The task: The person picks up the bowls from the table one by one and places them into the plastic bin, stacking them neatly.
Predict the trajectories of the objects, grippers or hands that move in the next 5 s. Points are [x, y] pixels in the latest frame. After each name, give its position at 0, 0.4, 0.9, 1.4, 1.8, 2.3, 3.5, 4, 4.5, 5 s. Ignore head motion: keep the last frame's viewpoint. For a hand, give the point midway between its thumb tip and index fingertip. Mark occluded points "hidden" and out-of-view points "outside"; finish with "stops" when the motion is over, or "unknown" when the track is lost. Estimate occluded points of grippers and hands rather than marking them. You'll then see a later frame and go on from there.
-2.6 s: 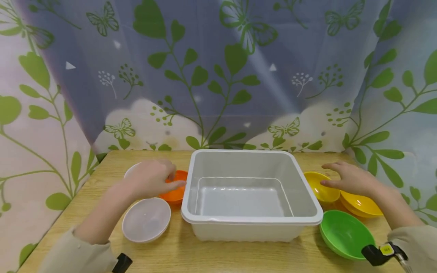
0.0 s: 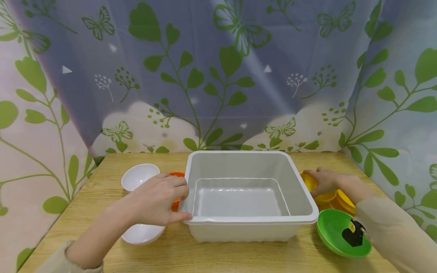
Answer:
yellow bowl: [318, 188] [319, 187] [319, 187] [318, 187] [319, 183] [325, 177] [334, 161] [331, 153] [323, 150] [314, 148]
right hand: [301, 183] [300, 182] [298, 182] [298, 181] [300, 177] [306, 171] [314, 156] [310, 148] [303, 145] [294, 143]

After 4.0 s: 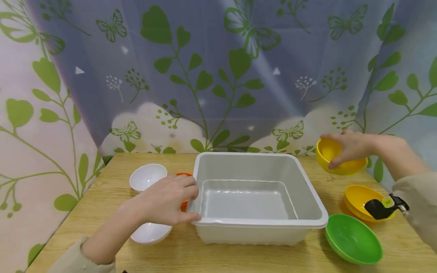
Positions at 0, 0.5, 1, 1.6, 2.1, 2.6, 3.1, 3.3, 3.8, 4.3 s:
yellow bowl: [341, 156] [333, 154] [324, 151] [306, 151] [293, 152] [282, 154] [271, 157] [267, 156] [258, 161] [254, 165]
right hand: [319, 151] [312, 148] [303, 146] [288, 147] [277, 150] [266, 152] [257, 156] [253, 156] [245, 159] [243, 164]

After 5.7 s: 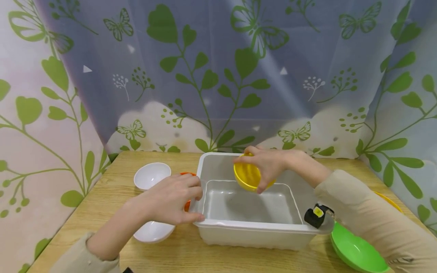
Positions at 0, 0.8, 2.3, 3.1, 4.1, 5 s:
yellow bowl: [253, 174] [245, 175] [232, 189] [227, 198] [223, 197] [226, 195]
right hand: [244, 174] [237, 178] [226, 192] [222, 199] [219, 199] [230, 175]

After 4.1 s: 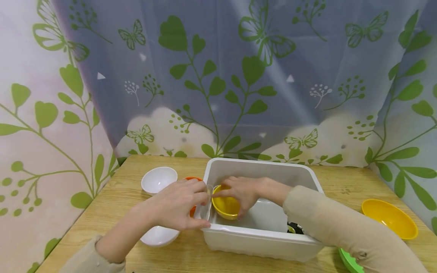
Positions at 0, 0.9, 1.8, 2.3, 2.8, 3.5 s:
right hand: [225, 204] [235, 180] [305, 156] [344, 162] [351, 174] [359, 199]

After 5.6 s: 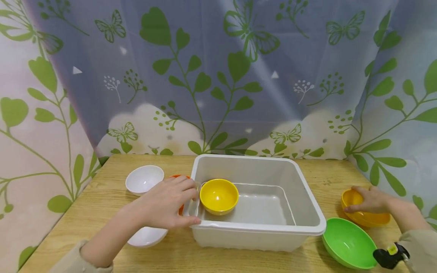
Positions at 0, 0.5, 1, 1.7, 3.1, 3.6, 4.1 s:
orange-yellow bowl: hidden hidden [365, 199] [364, 191] [361, 171] [357, 164] [346, 160]

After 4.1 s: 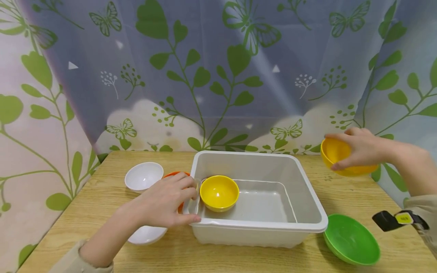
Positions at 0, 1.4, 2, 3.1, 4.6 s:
orange-yellow bowl: [349, 157] [303, 149] [289, 151] [264, 159] [252, 168]
right hand: [323, 150] [283, 147] [271, 148] [250, 158] [241, 170]

